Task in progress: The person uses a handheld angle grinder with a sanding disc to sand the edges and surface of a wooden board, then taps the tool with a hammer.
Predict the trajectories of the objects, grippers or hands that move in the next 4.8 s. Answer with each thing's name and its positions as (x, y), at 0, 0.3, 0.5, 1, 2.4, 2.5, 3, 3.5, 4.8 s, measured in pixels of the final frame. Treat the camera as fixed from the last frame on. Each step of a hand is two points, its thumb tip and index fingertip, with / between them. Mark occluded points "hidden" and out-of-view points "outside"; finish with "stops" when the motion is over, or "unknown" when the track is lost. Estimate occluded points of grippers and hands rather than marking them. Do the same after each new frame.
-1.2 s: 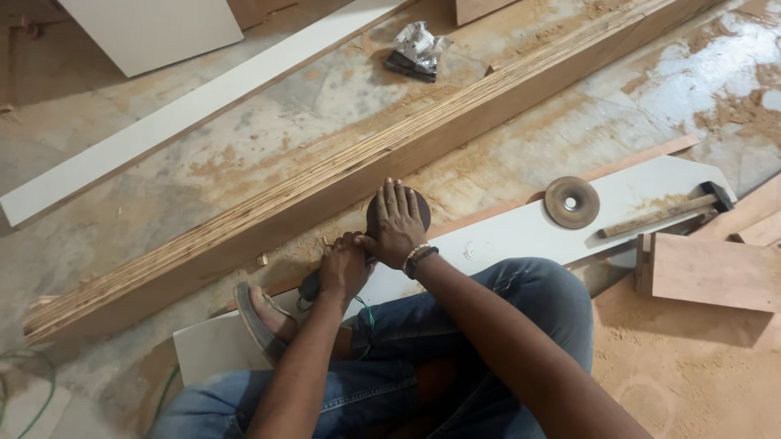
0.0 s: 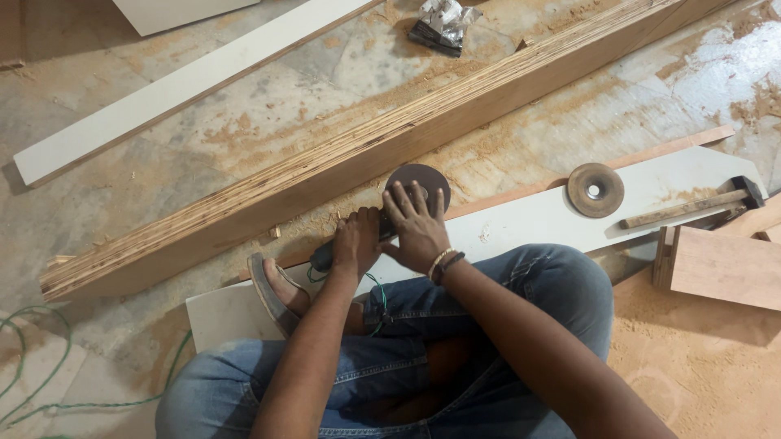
wooden-handled hammer: (698, 205) (698, 205) (698, 205) (698, 205) (523, 204) (511, 197) (485, 243) (489, 238) (490, 233)
right hand: (379, 249)/(388, 190) (397, 236)/(415, 174) (400, 242)/(418, 181) (615, 170)/(622, 168) (520, 196)/(502, 180) (503, 191)/(490, 172) (472, 236)/(466, 194) (475, 230)/(470, 190) (478, 223)/(473, 187)

